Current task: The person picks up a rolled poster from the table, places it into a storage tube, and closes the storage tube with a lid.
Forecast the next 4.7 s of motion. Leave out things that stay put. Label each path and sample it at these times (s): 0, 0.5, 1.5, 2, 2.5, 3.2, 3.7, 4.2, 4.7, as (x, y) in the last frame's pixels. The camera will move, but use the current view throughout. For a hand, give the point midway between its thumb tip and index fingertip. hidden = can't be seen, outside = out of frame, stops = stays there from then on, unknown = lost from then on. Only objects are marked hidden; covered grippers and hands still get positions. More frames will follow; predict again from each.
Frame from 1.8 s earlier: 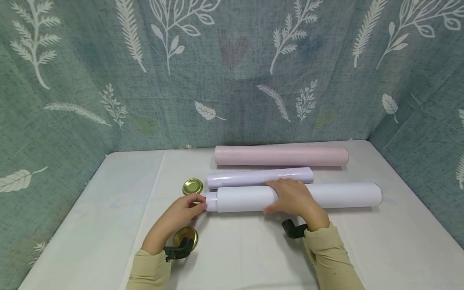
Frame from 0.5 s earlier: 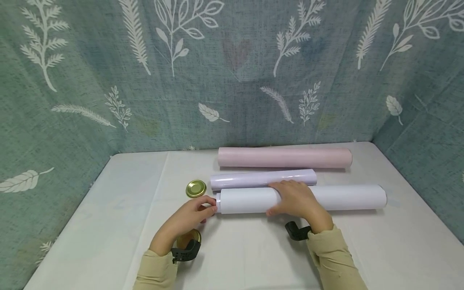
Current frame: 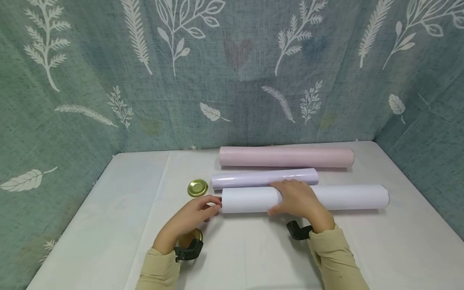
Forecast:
white storage tube: (305, 198) (306, 198) (306, 198) (302, 193) (297, 179) (294, 183) stops
gold metal lid: (191, 238) (191, 238) (191, 238) (193, 221) (197, 217) (194, 219) (198, 215) (201, 203) (199, 193)
left hand: (213, 206) (214, 207) (184, 221) (185, 210) (192, 214) (192, 212) (188, 215) (186, 208) (188, 195)

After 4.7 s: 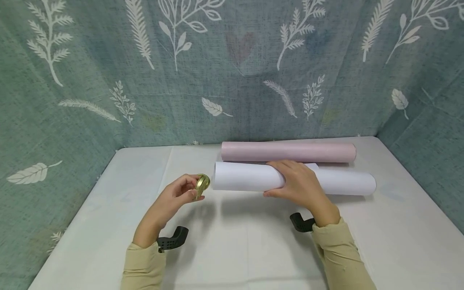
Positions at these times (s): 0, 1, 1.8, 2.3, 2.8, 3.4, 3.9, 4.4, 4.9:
white storage tube: (296, 180) (295, 181) (294, 183) (296, 190) (297, 195) (297, 195) (298, 200) (302, 205) (301, 204)
gold metal lid: (201, 187) (209, 178) (209, 184) (210, 190) (211, 195) (211, 196) (210, 202) (212, 205) (213, 207)
left hand: (190, 189) (200, 174) (202, 178) (202, 184) (204, 188) (205, 191) (205, 195) (212, 200) (211, 195)

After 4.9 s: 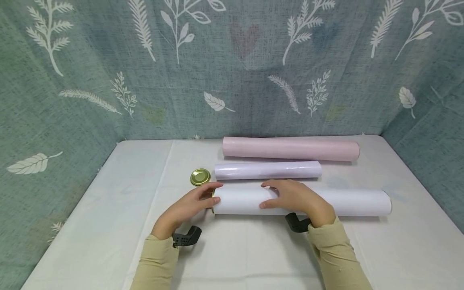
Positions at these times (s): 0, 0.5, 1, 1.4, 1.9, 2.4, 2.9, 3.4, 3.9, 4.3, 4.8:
pink storage tube: (291, 149) (291, 149) (291, 149) (291, 149) (291, 149) (288, 151) (289, 156) (294, 153) (299, 157) (297, 172) (303, 176)
glossy lavender rolled poster: (268, 170) (268, 170) (268, 170) (268, 170) (267, 174) (259, 179) (257, 180) (252, 180) (249, 179) (210, 180) (214, 180)
left hand: (212, 190) (205, 181) (199, 174) (204, 174) (207, 179) (202, 181) (203, 185) (200, 184) (196, 176) (184, 170) (176, 169)
right hand: (252, 196) (254, 191) (260, 176) (263, 158) (262, 139) (265, 145) (266, 155) (272, 155) (280, 159) (281, 171) (285, 175)

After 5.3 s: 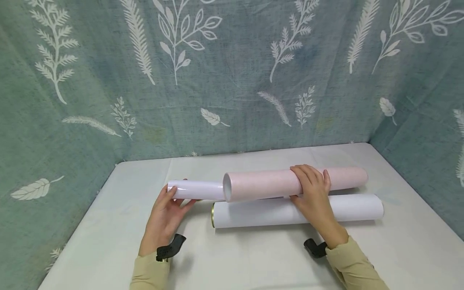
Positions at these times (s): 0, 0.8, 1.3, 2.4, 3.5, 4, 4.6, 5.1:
glossy lavender rolled poster: (220, 191) (214, 192) (212, 191) (207, 192) (192, 185) (184, 181) (175, 178) (168, 183)
left hand: (169, 184) (160, 184) (160, 186) (166, 187) (150, 185) (141, 187) (132, 190) (125, 195)
right hand: (282, 182) (277, 177) stops

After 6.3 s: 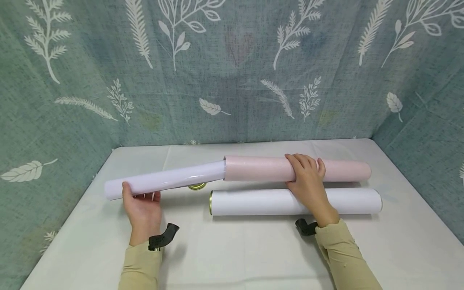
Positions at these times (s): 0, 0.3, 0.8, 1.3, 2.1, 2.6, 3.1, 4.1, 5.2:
glossy lavender rolled poster: (168, 179) (172, 178) (180, 176) (181, 176) (185, 175) (187, 174) (189, 173) (195, 171) (201, 170)
left hand: (121, 180) (122, 178) (124, 178) (124, 178) (127, 176) (130, 175) (133, 174) (140, 172) (144, 170)

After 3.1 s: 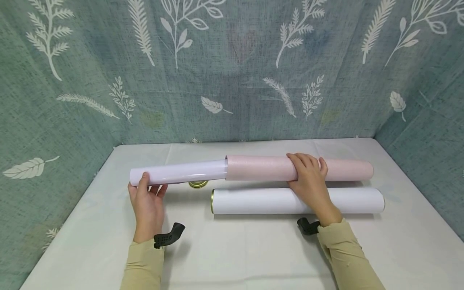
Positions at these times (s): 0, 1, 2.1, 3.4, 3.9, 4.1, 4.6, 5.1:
glossy lavender rolled poster: (191, 172) (197, 170) (202, 168) (208, 168) (209, 168) (210, 169) (213, 169) (215, 168)
left hand: (134, 172) (142, 170) (146, 168) (151, 168) (150, 169) (149, 168) (151, 168) (153, 168)

